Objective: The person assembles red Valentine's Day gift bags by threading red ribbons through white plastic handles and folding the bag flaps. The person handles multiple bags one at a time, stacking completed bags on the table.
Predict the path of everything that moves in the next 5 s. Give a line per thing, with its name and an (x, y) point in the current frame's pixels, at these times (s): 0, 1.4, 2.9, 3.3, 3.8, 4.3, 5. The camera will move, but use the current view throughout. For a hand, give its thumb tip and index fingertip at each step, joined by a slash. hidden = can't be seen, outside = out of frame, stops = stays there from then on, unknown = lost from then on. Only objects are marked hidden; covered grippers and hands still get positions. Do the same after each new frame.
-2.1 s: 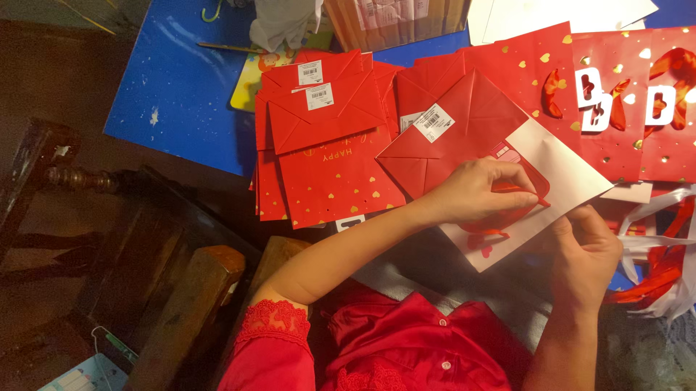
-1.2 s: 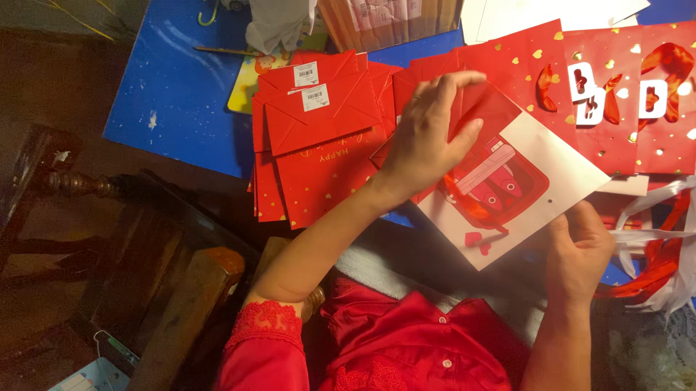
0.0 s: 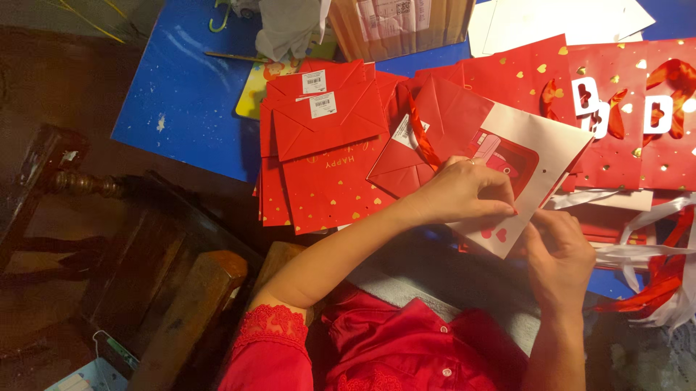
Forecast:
red satin ribbon: (422, 137) (423, 163) (409, 183) (460, 223) (461, 224) (458, 226) (459, 229)
left hand: (511, 214)/(504, 205) (513, 216)/(506, 207) (507, 216)/(504, 210) (505, 216)/(504, 209) (508, 224)/(501, 212) (502, 219)/(499, 210) (502, 228)/(498, 212)
right hand: (525, 225)/(527, 209) (548, 223)/(548, 222) (530, 223)/(535, 222) (548, 224)/(559, 211) (523, 225)/(528, 220) (530, 224)/(535, 224) (520, 226)/(528, 211)

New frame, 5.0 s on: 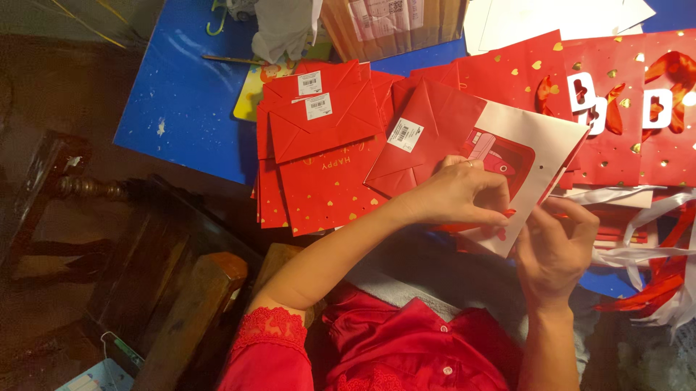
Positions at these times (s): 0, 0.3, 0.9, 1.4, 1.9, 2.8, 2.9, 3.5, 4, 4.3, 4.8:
red satin ribbon: (459, 228) (459, 227) (512, 212) (508, 213) (505, 214) (494, 206) (493, 206) (508, 210) (514, 212) stops
left hand: (502, 226)/(499, 211) (502, 227)/(499, 211) (507, 218)/(500, 209) (501, 219)/(497, 209) (500, 220)/(495, 210) (502, 221)/(492, 211) (501, 222)/(492, 211) (505, 219)/(498, 210) (505, 214)/(497, 206) (504, 211)/(503, 208) (508, 209)/(510, 203)
right hand: (521, 224)/(529, 209) (520, 225)/(526, 215) (547, 219)/(550, 226) (524, 223)/(523, 208) (515, 229)/(520, 216) (520, 225)/(531, 212) (517, 224)/(526, 214) (525, 222)/(533, 206) (534, 219)/(542, 213) (525, 220)/(533, 217) (532, 220)/(537, 220)

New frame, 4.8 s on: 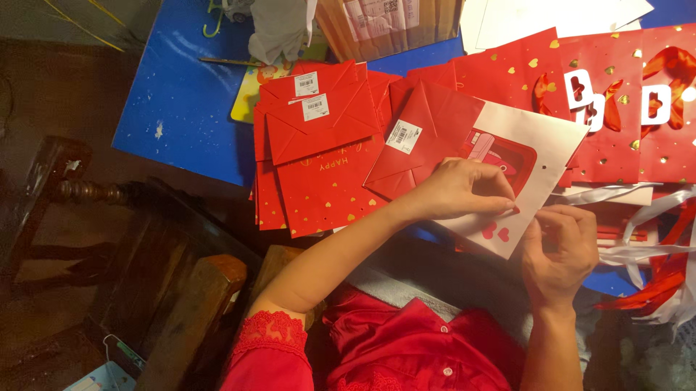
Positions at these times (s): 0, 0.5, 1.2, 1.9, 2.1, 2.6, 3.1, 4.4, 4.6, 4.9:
red satin ribbon: (515, 210) (515, 210) hidden hidden hidden (656, 238) hidden hidden hidden hidden
left hand: (507, 208)/(509, 202) (509, 208)/(504, 201) (506, 218)/(497, 211) (517, 213)/(505, 206) (515, 217)/(501, 208) (512, 216)/(498, 207) (514, 217)/(503, 209) (447, 194)/(452, 108) (445, 189)/(450, 106) (446, 188)/(450, 106)
right hand: (532, 219)/(537, 219) (525, 221)/(532, 211) (530, 222)/(535, 219) (532, 222)/(536, 222) (537, 220)/(538, 222) (694, 258)/(689, 243) (675, 192)/(673, 186) (465, 182)/(464, 156) (464, 179)/(464, 154) (470, 179)/(465, 157)

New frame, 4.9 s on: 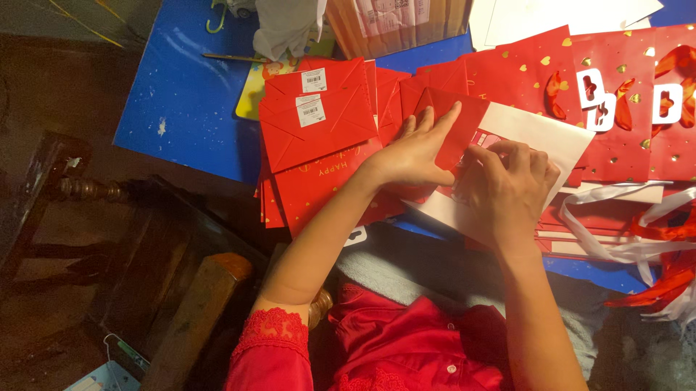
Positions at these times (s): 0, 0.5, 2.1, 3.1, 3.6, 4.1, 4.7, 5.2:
white and red gift bag with backpack picture: (489, 167) (489, 167) (452, 164) (438, 163) (448, 166) (454, 159) (502, 173) (509, 137)
left hand: (451, 185)/(455, 103) (447, 181)/(455, 101) (508, 290)/(562, 249) (489, 298)/(530, 270) (506, 297)/(541, 272) (495, 241)/(514, 165) (463, 178)/(475, 167) (465, 133)/(493, 100)
right hand: (475, 177)/(471, 154) (477, 162)/(480, 159) unknown

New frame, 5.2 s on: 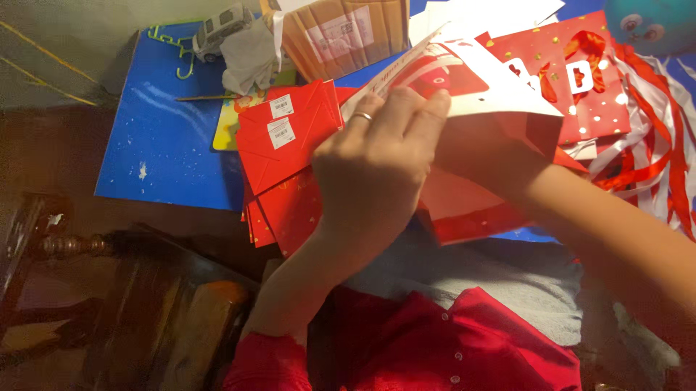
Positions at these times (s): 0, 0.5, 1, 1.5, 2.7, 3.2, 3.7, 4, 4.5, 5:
white and red gift bag with backpack picture: (462, 125) (433, 133) (413, 129) (422, 152) (380, 157) (306, 143) stops
red Happy Valentine's gift bag with gold hearts: (470, 65) (470, 65) (470, 65) (470, 65) (470, 65) (470, 65) (446, 93) (457, 91) (503, 142) (499, 143)
white cardboard insert: hidden hidden (581, 25) (482, 20) (482, 20) (482, 20) (482, 20) (482, 20) (482, 20) hidden
left hand: (420, 122)/(435, 89) (354, 103)/(373, 67) (394, 167)/(402, 150) (373, 149)/(339, 93) (333, 118)/(331, 88) (250, 113)/(238, 90) (421, 191)/(416, 126) (413, 167)/(423, 127) (483, 229)/(496, 193) (500, 212)/(472, 138)
right hand: (429, 141)/(423, 126) (445, 181)/(433, 168) (622, 67)/(614, 69) (480, 110)/(481, 78) (485, 154)/(481, 112) (444, 179)/(432, 161) (489, 169)/(483, 156) (515, 172)/(507, 158) (533, 155)/(527, 147) (509, 163)/(511, 160)

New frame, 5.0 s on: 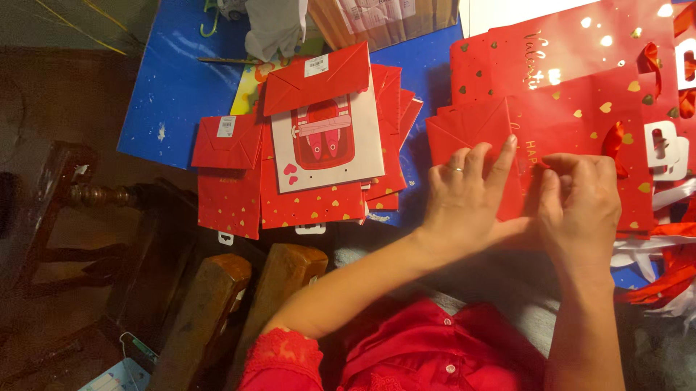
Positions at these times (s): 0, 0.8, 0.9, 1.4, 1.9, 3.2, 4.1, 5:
small clear round sticker: hidden hidden hidden hidden (537, 223) (430, 35) hidden hidden
left hand: (527, 225)/(510, 140) (496, 214)/(474, 149) (499, 215)/(479, 152) (511, 220)/(505, 173) (519, 235)/(519, 219) (448, 72)/(429, 55) outside (529, 215)/(468, 133)
right hand: (548, 171)/(551, 168) (519, 179)/(533, 177) (514, 175)/(530, 177) (557, 180)/(559, 182) (576, 230)/(566, 219) (560, 223)/(540, 209) (430, 238)/(423, 230) (547, 211)/(551, 201)

